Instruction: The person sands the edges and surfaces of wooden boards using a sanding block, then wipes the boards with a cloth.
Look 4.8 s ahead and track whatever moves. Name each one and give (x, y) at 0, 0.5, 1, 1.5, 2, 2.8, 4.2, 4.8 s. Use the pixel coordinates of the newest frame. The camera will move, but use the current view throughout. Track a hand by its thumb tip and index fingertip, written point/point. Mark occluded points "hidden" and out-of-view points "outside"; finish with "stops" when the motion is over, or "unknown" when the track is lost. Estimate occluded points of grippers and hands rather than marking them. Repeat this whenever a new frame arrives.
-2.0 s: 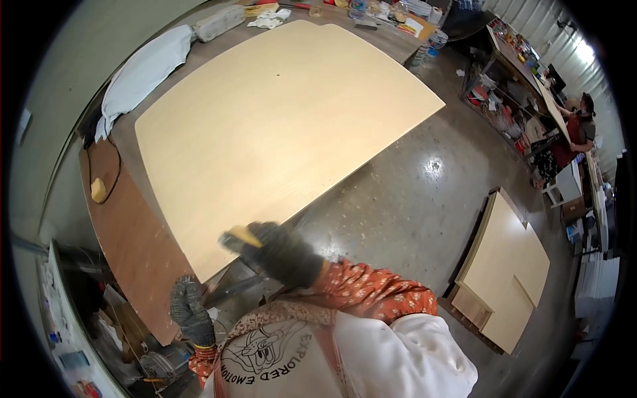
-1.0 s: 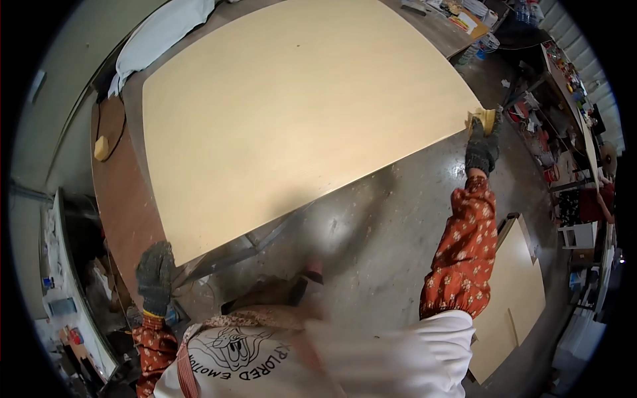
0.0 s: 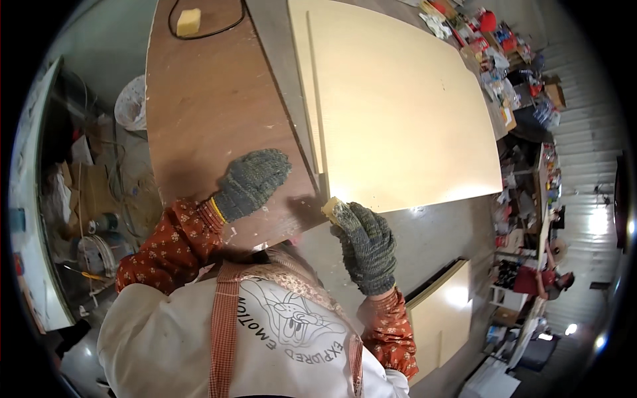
yellow sanding block: (335, 210) (325, 98) (320, 2) (331, 93) (337, 201) (309, 8) (413, 266) (454, 270)
left hand: (272, 177)/(285, 164) (285, 189)/(293, 176) (290, 194)/(292, 179) (292, 194)/(297, 181) (284, 202)/(295, 186) (285, 192)/(285, 176) (310, 143)/(317, 128) (388, 95)/(377, 73)
right hand: (343, 229)/(338, 206) (333, 112)/(319, 82) (319, 8)/outside (339, 110)/(327, 87) (346, 219)/(341, 196) (305, 15)/outside (406, 278)/(416, 264) (448, 277)/(457, 274)

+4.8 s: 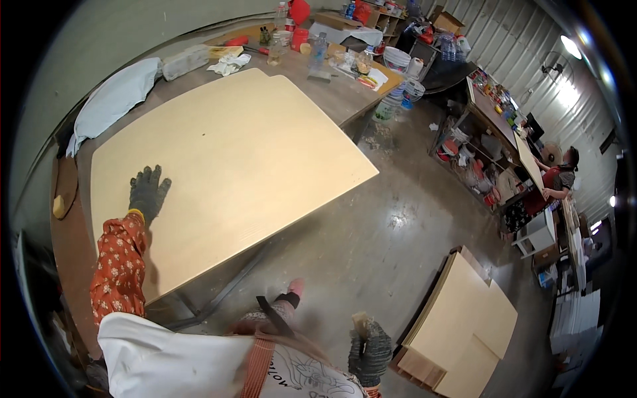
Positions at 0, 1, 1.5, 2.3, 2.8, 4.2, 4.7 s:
yellow sanding block: (360, 322) (459, 177) (397, 104) hidden hidden hidden hidden
small crumpled white cloth: (229, 65) (229, 65) (229, 65) (229, 65) (221, 75) (312, 181) (202, 240)
left hand: (168, 182)/(157, 168) (298, 136)/(274, 129) (304, 141)/(280, 134) (309, 140)/(288, 131) (308, 136)/(284, 131) (332, 180)/(315, 181) (232, 237)/(214, 247)
right hand: (354, 334)/(368, 324) (456, 183)/(460, 171) (404, 109)/(400, 100) (324, 61)/(317, 61) (222, 80)/(220, 72) (254, 135)/(234, 130) unknown

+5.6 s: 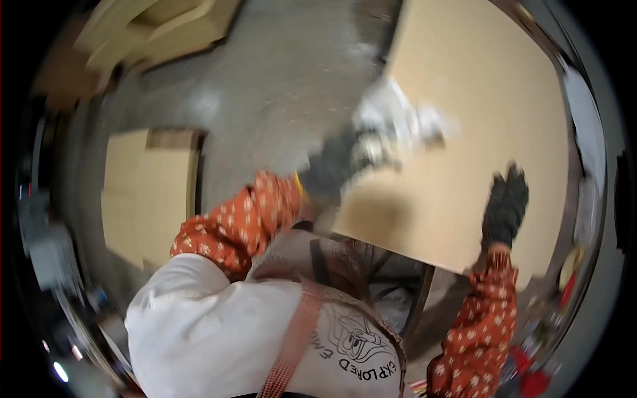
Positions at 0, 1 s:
small crumpled white cloth: (396, 121) (372, 204)
left hand: (384, 149)/(387, 118) (366, 215)/(376, 197)
right hand: (499, 179)/(511, 166) (504, 166)/(514, 152)

